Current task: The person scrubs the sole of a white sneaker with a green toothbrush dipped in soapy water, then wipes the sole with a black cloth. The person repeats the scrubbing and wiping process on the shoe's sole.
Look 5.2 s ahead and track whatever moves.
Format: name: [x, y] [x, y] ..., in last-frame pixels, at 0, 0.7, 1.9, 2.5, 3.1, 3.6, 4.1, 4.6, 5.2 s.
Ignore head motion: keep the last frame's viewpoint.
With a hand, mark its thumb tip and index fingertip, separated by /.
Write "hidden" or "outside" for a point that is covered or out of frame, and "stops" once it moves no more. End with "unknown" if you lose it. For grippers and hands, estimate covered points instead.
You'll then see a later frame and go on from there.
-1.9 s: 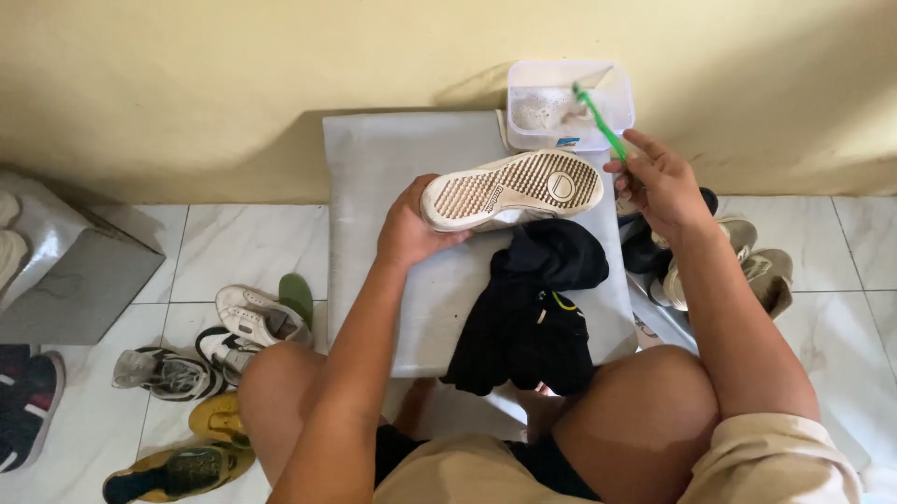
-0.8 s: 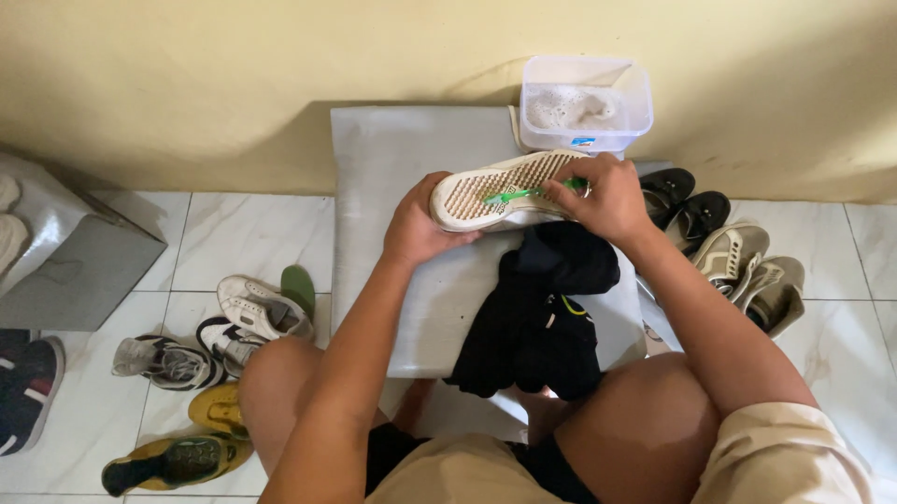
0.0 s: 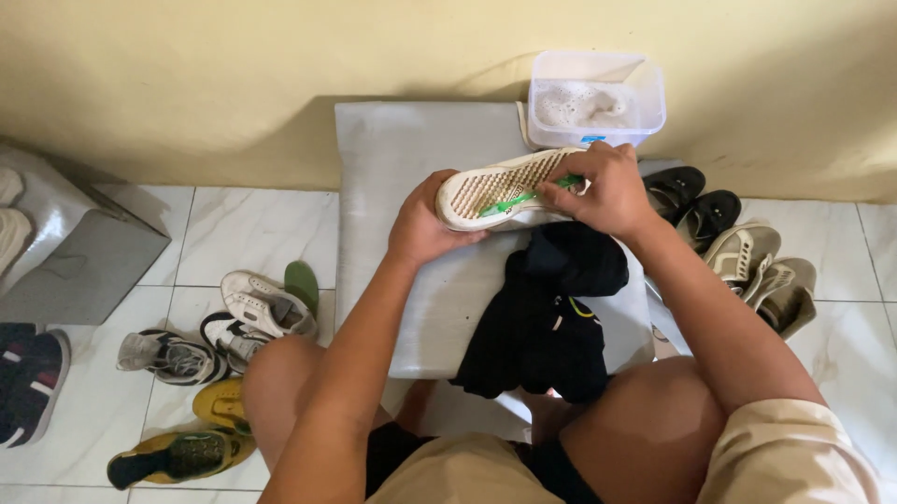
green toothbrush: [530, 196] [554, 169] [532, 198] [538, 194] [554, 180] [540, 192] [524, 212] [543, 190] [552, 179]
right hand: [539, 190]/[556, 184] [574, 161]/[587, 162] [552, 191]/[564, 190] [554, 188]/[567, 185] [571, 176]/[585, 174] [556, 189]/[570, 183] [540, 207]/[554, 203] [563, 186]/[574, 184] [572, 177]/[582, 173]

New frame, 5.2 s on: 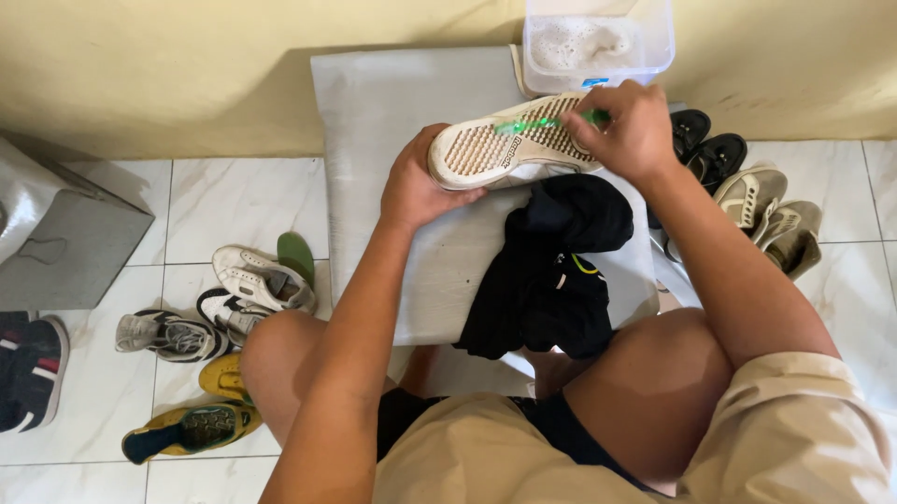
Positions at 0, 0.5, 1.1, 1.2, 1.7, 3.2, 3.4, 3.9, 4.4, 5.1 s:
green toothbrush: [548, 122] [540, 125] [524, 142] [541, 121] [511, 155] [530, 128] [504, 160] [517, 143] [525, 132] [521, 138]
right hand: [569, 118]/[579, 113] [555, 120]/[570, 116] [543, 137]/[555, 132] [560, 116]/[573, 112] [527, 148]/[543, 146] [553, 125]/[567, 119] [527, 158]/[538, 151] [543, 139]/[555, 132] [547, 127]/[561, 121] [545, 134]/[559, 129]

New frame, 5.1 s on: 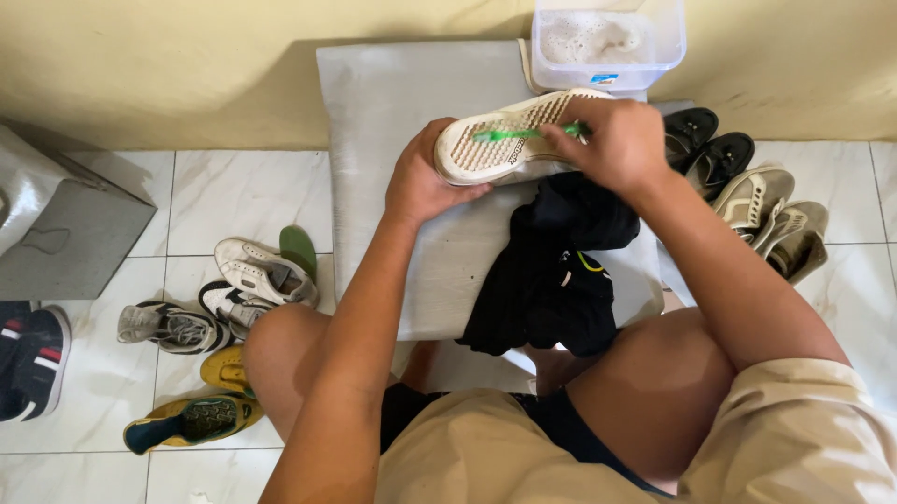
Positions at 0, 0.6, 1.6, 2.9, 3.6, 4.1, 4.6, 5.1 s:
green toothbrush: [527, 133] [510, 136] [515, 128] [506, 147] [498, 148] [492, 157] [507, 147] [509, 161]
right hand: [551, 129]/[566, 124] [532, 133]/[547, 129] [537, 122]/[558, 122] [523, 146]/[542, 139] [516, 145]/[537, 139] [509, 153]/[533, 148] [531, 143]/[551, 140] [533, 159]/[547, 153]

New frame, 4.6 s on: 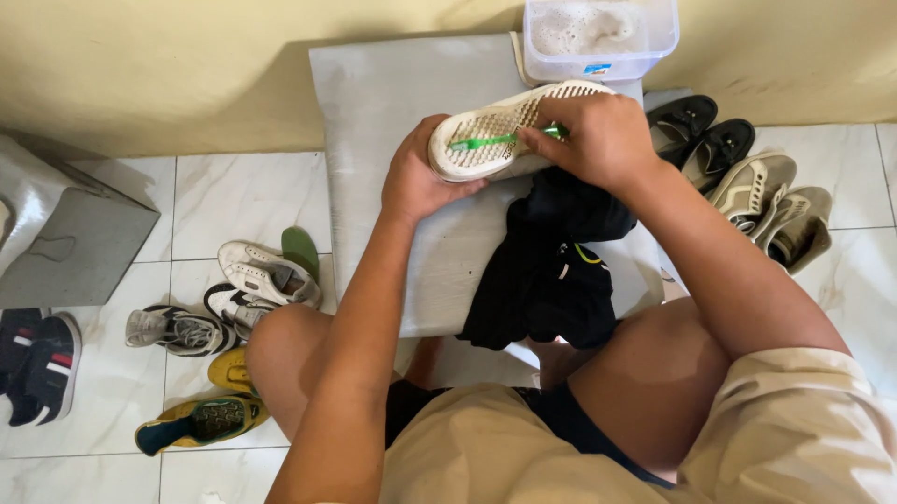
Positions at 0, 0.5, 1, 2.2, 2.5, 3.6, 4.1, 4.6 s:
green toothbrush: [506, 139] [508, 152] [524, 144] [534, 148] [539, 144] [537, 153] [545, 148] [546, 146]
right hand: [531, 133]/[552, 129] [533, 150]/[547, 144] [549, 141]/[568, 136] [561, 142]/[577, 136] [568, 140]/[585, 134] [562, 144]/[589, 140] [574, 141]/[597, 137] [573, 141]/[591, 136]

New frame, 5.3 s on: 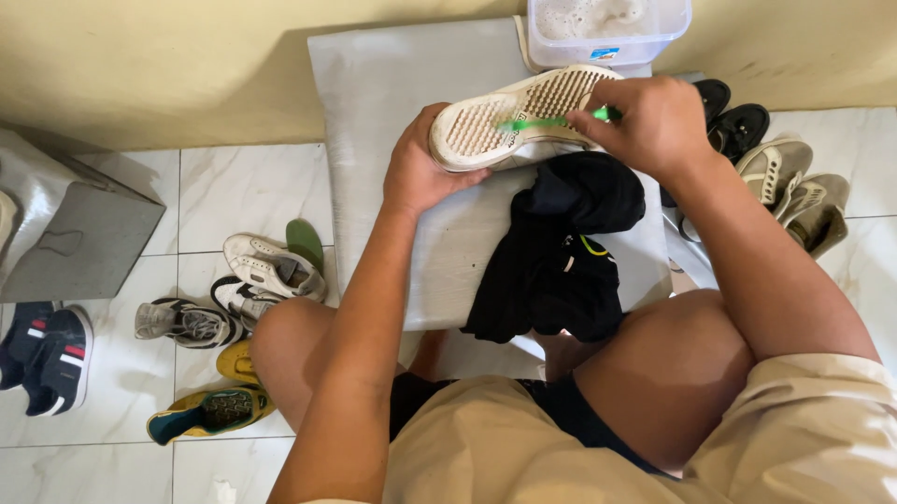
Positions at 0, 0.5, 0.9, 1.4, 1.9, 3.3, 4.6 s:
green toothbrush: [554, 122] [553, 125] [541, 140] [535, 112] [539, 117] [528, 119] [498, 152]
right hand: [583, 114]/[599, 111] [583, 117]/[599, 115] [569, 136]/[586, 134] [577, 131]/[556, 119] [577, 138]/[551, 116] [572, 150]/[538, 128] [548, 173]/[510, 156]

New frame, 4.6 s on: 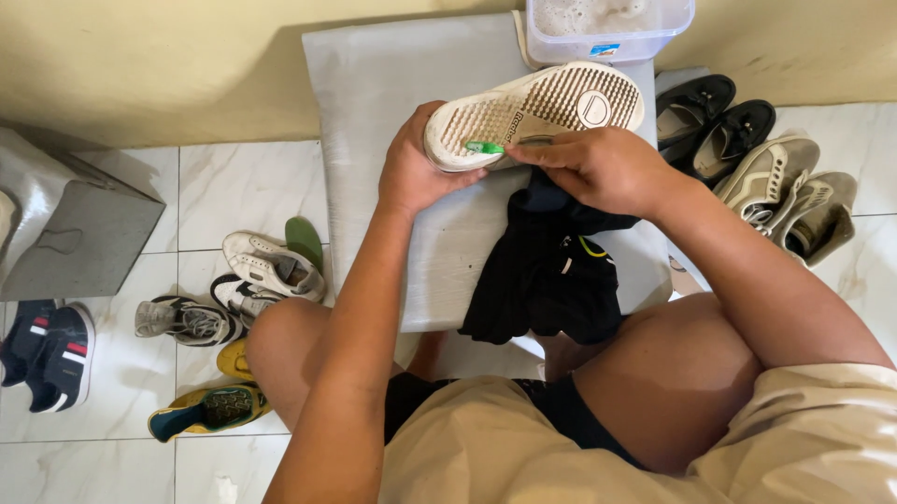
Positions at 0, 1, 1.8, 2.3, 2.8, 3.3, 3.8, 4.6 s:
green toothbrush: [499, 150] [499, 150] [516, 109] [514, 108] [503, 109] [495, 110] [486, 111] [474, 125]
right hand: [550, 170]/[511, 154] [550, 173]/[509, 152] [561, 142]/[525, 118] [557, 146]/[525, 119] [550, 142]/[514, 116] [541, 142]/[506, 117] [536, 142]/[499, 120] [528, 151]/[489, 132]

